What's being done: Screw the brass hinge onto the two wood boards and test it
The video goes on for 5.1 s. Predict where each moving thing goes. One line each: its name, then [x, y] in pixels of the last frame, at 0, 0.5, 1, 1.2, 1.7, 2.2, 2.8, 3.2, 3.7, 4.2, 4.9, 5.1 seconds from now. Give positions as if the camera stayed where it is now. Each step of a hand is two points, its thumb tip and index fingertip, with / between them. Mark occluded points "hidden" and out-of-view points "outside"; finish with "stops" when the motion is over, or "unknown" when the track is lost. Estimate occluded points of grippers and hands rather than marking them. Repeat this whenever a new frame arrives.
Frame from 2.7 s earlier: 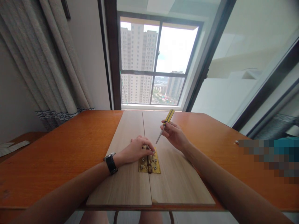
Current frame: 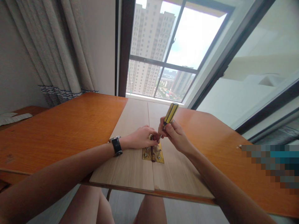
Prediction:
yellow and black screwdriver: [167, 121] [168, 122] [166, 119] [166, 120] [167, 122] [164, 121] [160, 120] [161, 120] [162, 124] [165, 123] [168, 125] [167, 126]
right hand: [166, 124]/[160, 127] [167, 125]/[161, 127] [159, 123]/[160, 121] [171, 102]/[164, 86] [170, 115]/[164, 123] [164, 116]/[163, 122] [160, 118]/[153, 115] [159, 116]/[157, 117] [158, 116]/[163, 115] [168, 113]/[166, 118] [169, 124]/[162, 121] [172, 124]/[168, 125]

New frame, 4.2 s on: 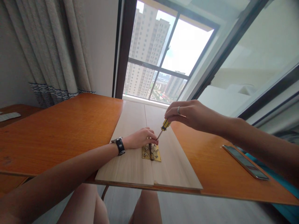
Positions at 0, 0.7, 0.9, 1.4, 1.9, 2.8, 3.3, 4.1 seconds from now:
right hand: [167, 118]/[165, 122] [167, 127]/[161, 124] [170, 127]/[166, 128] [167, 130]/[170, 127] [167, 123]/[163, 125] [155, 124]/[161, 124] [171, 126]/[171, 126] [168, 121]/[167, 123]

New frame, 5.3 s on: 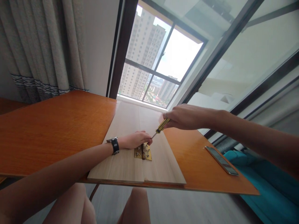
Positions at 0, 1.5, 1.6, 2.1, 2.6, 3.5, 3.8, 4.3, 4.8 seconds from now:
right hand: [163, 126]/[166, 124] [164, 126]/[167, 124] [163, 125]/[171, 124] [167, 126]/[162, 126] [165, 124]/[166, 125] [162, 123]/[167, 124] [159, 123]/[159, 123] [165, 124]/[168, 124] [164, 126]/[169, 124]

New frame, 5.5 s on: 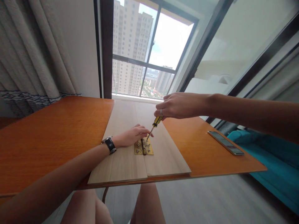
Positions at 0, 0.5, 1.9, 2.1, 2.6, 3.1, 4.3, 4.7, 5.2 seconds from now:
left hand: [149, 134]/[152, 139] [150, 134]/[151, 140] [152, 133]/[147, 142] stops
right hand: [160, 118]/[160, 117] [162, 121]/[165, 118] [157, 121]/[159, 119] [157, 120]/[159, 119] [156, 119]/[152, 115] [159, 120]/[162, 119] [160, 125]/[154, 118] [158, 123]/[161, 119] [156, 123]/[161, 121]

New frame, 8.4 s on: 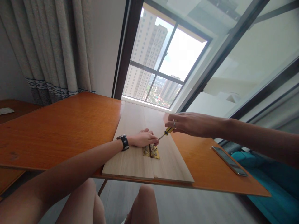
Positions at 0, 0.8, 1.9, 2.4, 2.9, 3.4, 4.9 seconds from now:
yellow and black screwdriver: [168, 131] [167, 132] [169, 131] [170, 135] [172, 121] [165, 122] [165, 125]
small metal screw: hidden hidden [147, 134] [148, 134] [148, 135] [149, 134] [159, 139]
left hand: [159, 140]/[155, 148] [158, 140]/[155, 148] [148, 124]/[152, 130] [147, 133]/[149, 137] [147, 135]/[147, 137] [147, 132]/[147, 136] [159, 137]/[159, 141]
right hand: [172, 130]/[169, 130] [170, 129]/[169, 129] [172, 135]/[165, 128] [170, 133]/[177, 138] [171, 120]/[175, 124] [169, 119]/[166, 123] [169, 125]/[165, 125]

